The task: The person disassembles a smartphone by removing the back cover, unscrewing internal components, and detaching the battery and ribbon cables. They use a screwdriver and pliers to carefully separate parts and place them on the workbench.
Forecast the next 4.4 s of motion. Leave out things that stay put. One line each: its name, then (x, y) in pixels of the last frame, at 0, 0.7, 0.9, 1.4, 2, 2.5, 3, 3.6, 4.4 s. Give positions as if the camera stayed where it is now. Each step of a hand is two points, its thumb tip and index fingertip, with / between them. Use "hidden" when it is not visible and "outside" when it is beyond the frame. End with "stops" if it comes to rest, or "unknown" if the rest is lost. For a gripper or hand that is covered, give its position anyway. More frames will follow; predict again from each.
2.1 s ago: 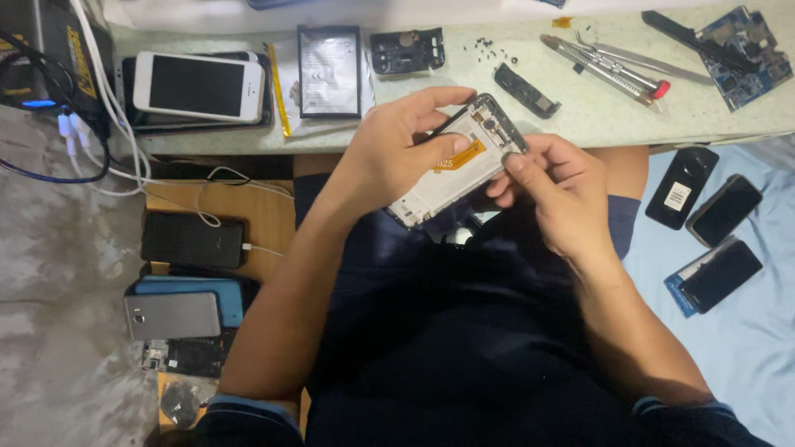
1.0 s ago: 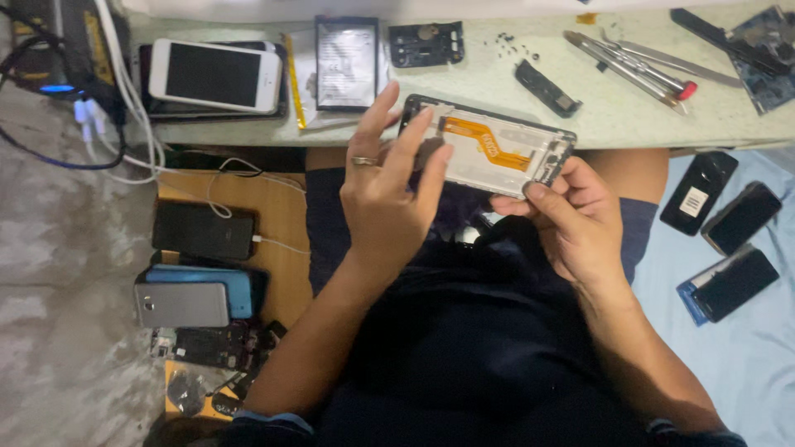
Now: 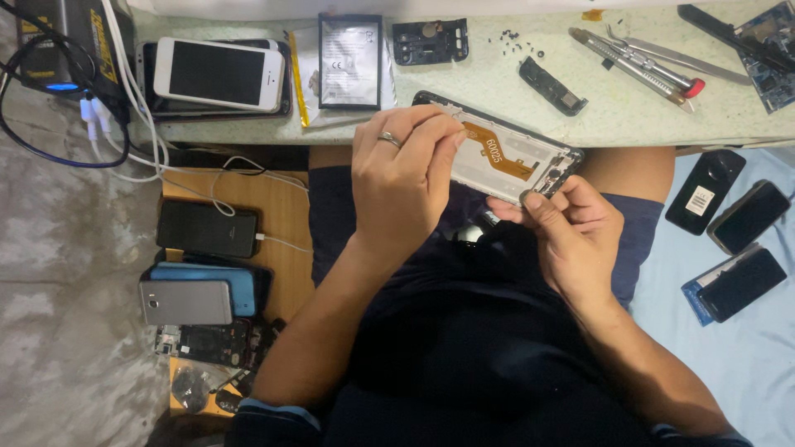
opened smartphone frame with orange ribbon cable: (496, 151) (514, 163) (523, 159) (526, 158) (540, 149) (536, 144) (522, 151) (509, 150) (515, 159)
left hand: (457, 132)/(454, 124) (503, 166)/(505, 130) (511, 153)/(512, 124) (513, 149)/(514, 128) (536, 176)/(527, 154) (539, 183)/(526, 166) (530, 174)/(508, 136) (523, 181)/(525, 157) (527, 184)/(527, 180)
right hand: (534, 194)/(528, 178) (525, 201)/(517, 181) (529, 199)/(527, 183) (537, 190)/(534, 181) (545, 185)/(548, 168) (529, 189)/(535, 169) (524, 191)/(534, 162) (514, 196)/(525, 170) (521, 190)/(529, 169)

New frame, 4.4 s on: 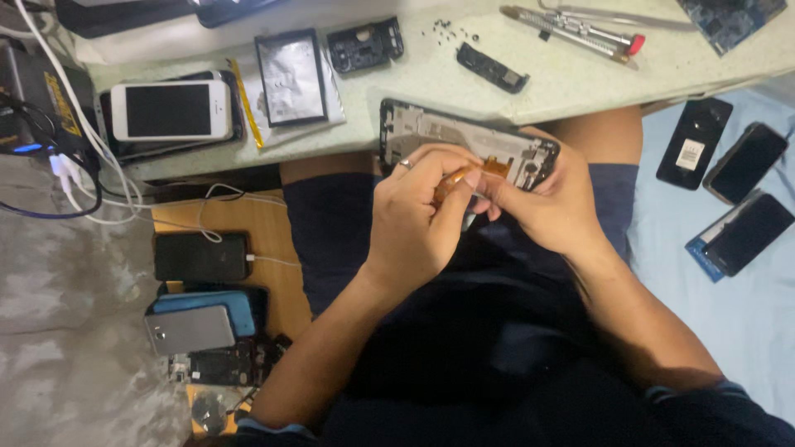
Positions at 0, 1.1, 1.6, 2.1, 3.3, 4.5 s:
opened smartphone frame with orange ribbon cable: (468, 148) (476, 175) (460, 166) (465, 174) (445, 211) (447, 197)
left hand: (471, 173)/(472, 168) (474, 226)/(499, 147) (473, 208)/(473, 166) (489, 225)/(480, 172) (425, 222)/(459, 173) (463, 241)/(446, 186)
right hand: (479, 177)/(484, 155) (489, 196)/(490, 182) (506, 149)/(512, 104) (515, 208)/(520, 100) (464, 210)/(489, 143) (472, 223)/(488, 142)

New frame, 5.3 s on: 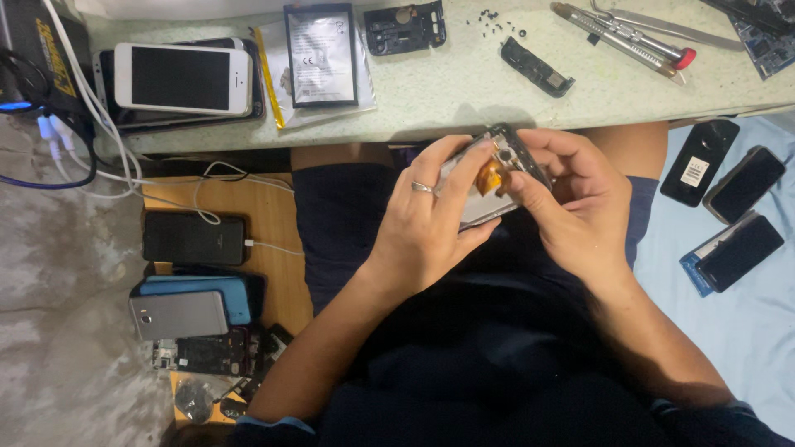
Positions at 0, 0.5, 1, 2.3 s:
opened smartphone frame with orange ribbon cable: (478, 183) (484, 184) (482, 179) (477, 203)
left hand: (496, 224)/(481, 151) (499, 225)/(493, 181) (501, 225)/(494, 170) (467, 244)/(478, 195)
right hand: (512, 180)/(523, 133) (506, 188)/(510, 141) (501, 189)/(503, 130) (471, 220)/(509, 167)

